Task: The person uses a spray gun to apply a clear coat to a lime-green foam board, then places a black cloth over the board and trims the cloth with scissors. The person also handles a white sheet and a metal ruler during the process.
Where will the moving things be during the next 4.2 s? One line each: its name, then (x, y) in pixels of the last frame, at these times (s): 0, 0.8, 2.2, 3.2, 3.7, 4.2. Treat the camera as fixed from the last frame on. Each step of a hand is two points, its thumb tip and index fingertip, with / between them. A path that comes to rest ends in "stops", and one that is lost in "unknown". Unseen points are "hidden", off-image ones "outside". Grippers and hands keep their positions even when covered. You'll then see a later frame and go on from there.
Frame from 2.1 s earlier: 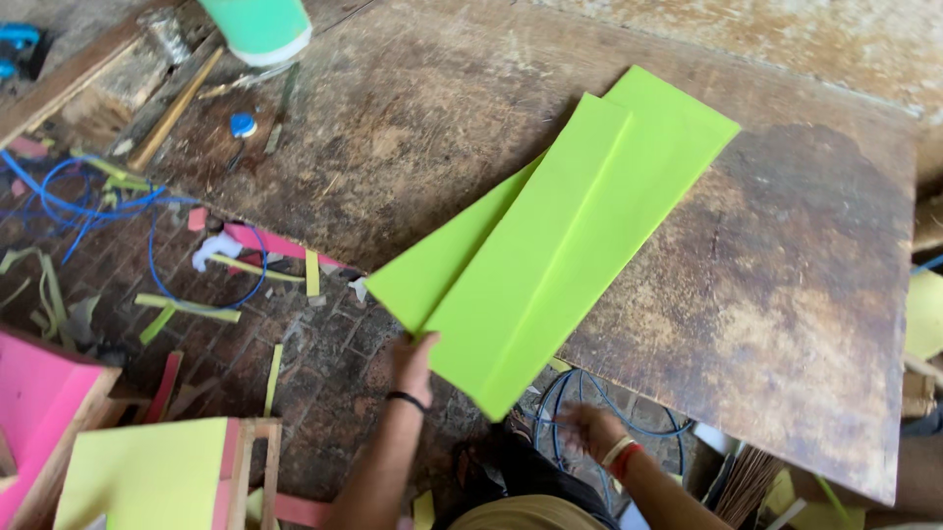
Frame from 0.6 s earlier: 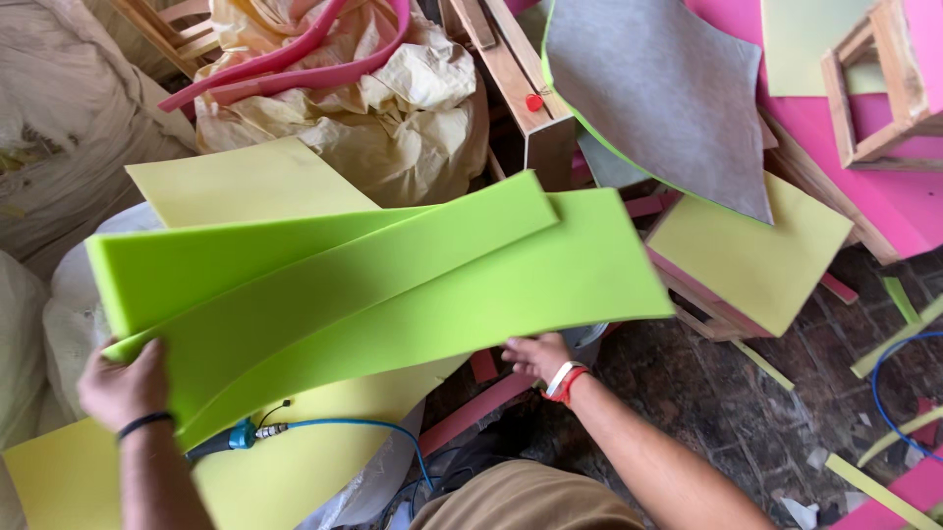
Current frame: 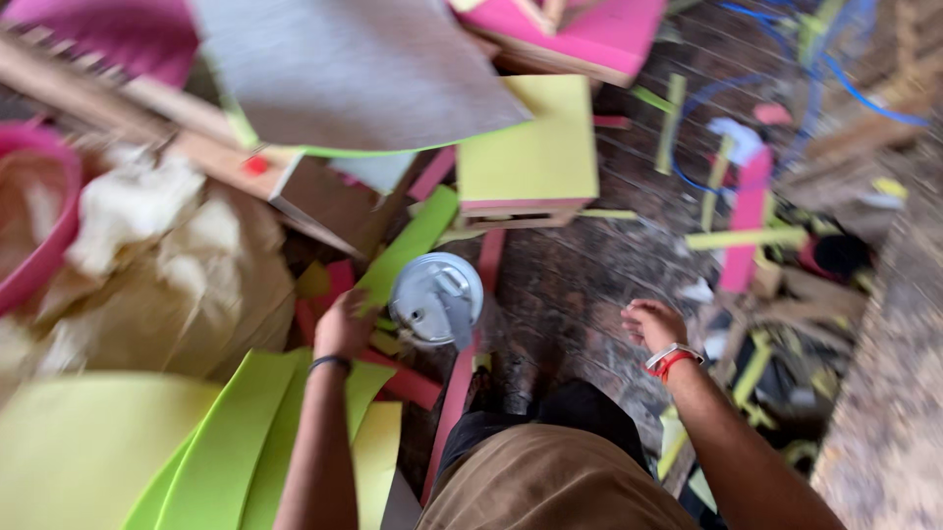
left hand: (376, 309)/(361, 294) (579, 218)/(579, 204) (656, 111)/(660, 111) (699, 144)/(705, 145) (634, 97)/(638, 96) (438, 173)/(433, 173)
right hand: (629, 305)/(629, 300) (779, 314)/(775, 311) (773, 255)/(768, 257) (782, 271)/(772, 270) (744, 163)/(735, 165) (567, 83)/(565, 86)

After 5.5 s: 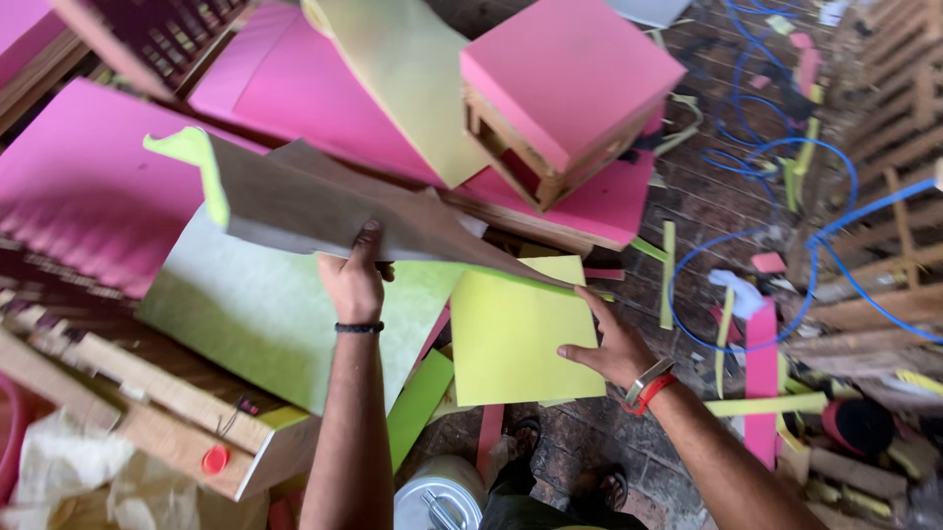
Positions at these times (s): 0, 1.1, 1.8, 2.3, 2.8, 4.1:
square lime-green foam board with grey backing: (354, 218) outside outside outside outside outside
right hand: (557, 354)/(575, 287) outside outside outside outside outside

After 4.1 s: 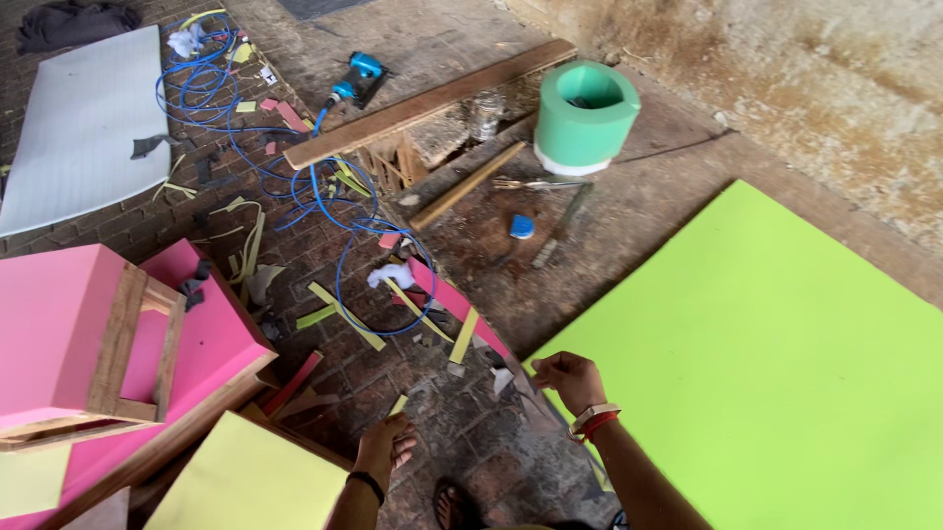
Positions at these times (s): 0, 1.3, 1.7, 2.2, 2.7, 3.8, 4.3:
metal spray gun with cup: (485, 118) (493, 124) (433, 83) (420, 167) (712, 318) (851, 226) (877, 235)
blue air hose of the spray gun: (354, 309) (354, 309) (396, 290) (336, 311) (448, 393) (558, 421) (573, 423)
left hand: (402, 413)/(407, 413) (342, 260)/(346, 267) (380, 205)/(364, 189) (411, 252)/(400, 226) (511, 418)/(531, 401) (496, 378)/(489, 385) (512, 369)/(504, 375)
right hand: (538, 362)/(543, 372) (490, 115)/(519, 119) (426, 94)/(476, 74) (392, 218)/(464, 183) (619, 332)/(697, 352) (795, 251)/(817, 255) (818, 258)/(838, 257)

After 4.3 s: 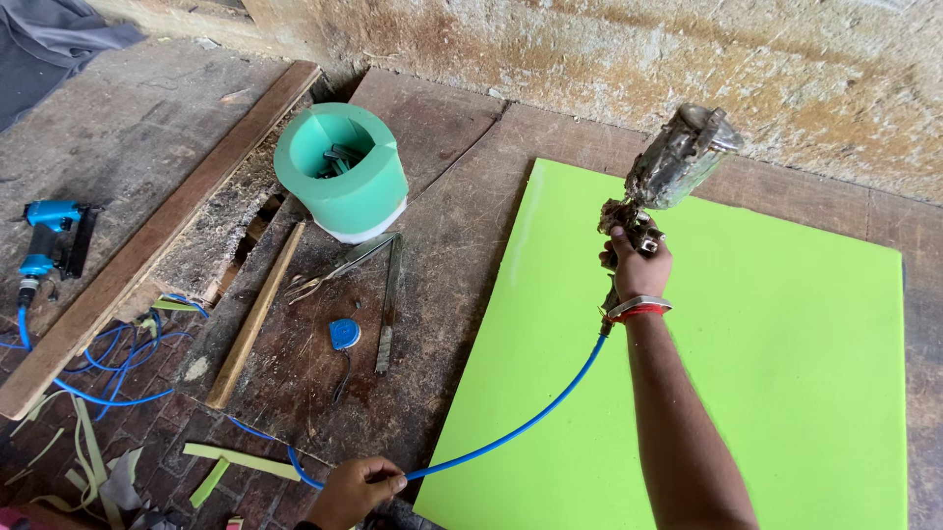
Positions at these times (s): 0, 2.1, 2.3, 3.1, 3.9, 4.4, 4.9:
metal spray gun with cup: (651, 191) outside outside outside outside (592, 520) (563, 409)
blue air hose of the spray gun: (508, 434) (715, 518) (654, 524) outside outside outside outside
right hand: (617, 227)/(634, 214) outside outside outside outside outside (537, 467)/(556, 437)

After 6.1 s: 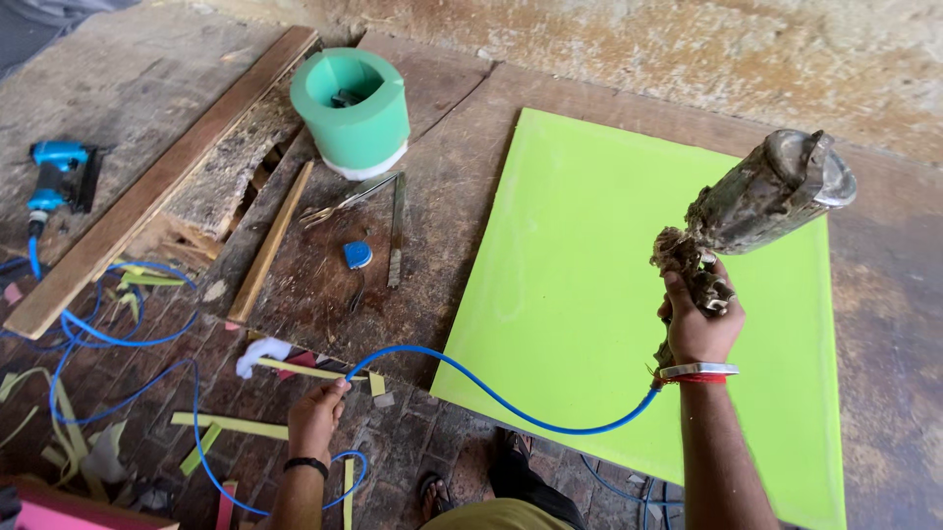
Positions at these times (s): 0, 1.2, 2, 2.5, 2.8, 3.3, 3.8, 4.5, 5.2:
metal spray gun with cup: (715, 233) (699, 231) (757, 378) (782, 423) (791, 310) (878, 317) (823, 489) (886, 295) (924, 515)
blue air hose of the spray gun: (494, 395) (490, 398) (529, 473) (519, 501) (537, 443) (605, 435) (594, 508) (602, 426) outside
left hand: (343, 381)/(350, 387) (338, 401)/(346, 408) (400, 394)/(403, 398) (391, 411)/(393, 416) (379, 403)/(387, 410) (442, 403)/(448, 410) (474, 408)/(477, 413) (428, 405)/(428, 413) (518, 424)/(512, 417)
right hand: (672, 274)/(693, 253) (659, 270)/(677, 248) (718, 416)/(735, 399) (731, 457)/(743, 441) (745, 346)/(763, 325) (822, 348)/(835, 336) (783, 527)/(792, 509) (826, 324)/(845, 309) outside

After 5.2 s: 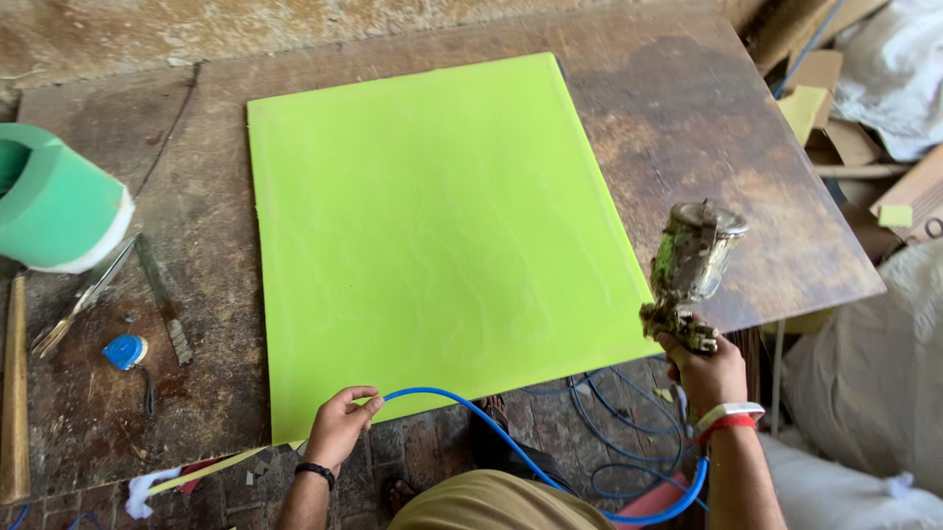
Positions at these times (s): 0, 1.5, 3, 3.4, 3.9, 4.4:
metal spray gun with cup: (684, 290) (718, 248) (539, 89) (412, 136) (440, 314) (490, 363)
blue air hose of the spray gun: (508, 439) (523, 412) (442, 331) (383, 383) (383, 480) outside
left hand: (378, 400)/(376, 396) (372, 387)/(373, 388) (295, 427)/(308, 429) (248, 515)/(258, 510) (241, 515)/(247, 505) (242, 529)/(250, 521)
right hand: (664, 338)/(672, 334) (682, 290)/(690, 278) (525, 140)/(532, 116) (415, 185)/(413, 159) (452, 369)/(453, 337) (486, 426)/(495, 403)

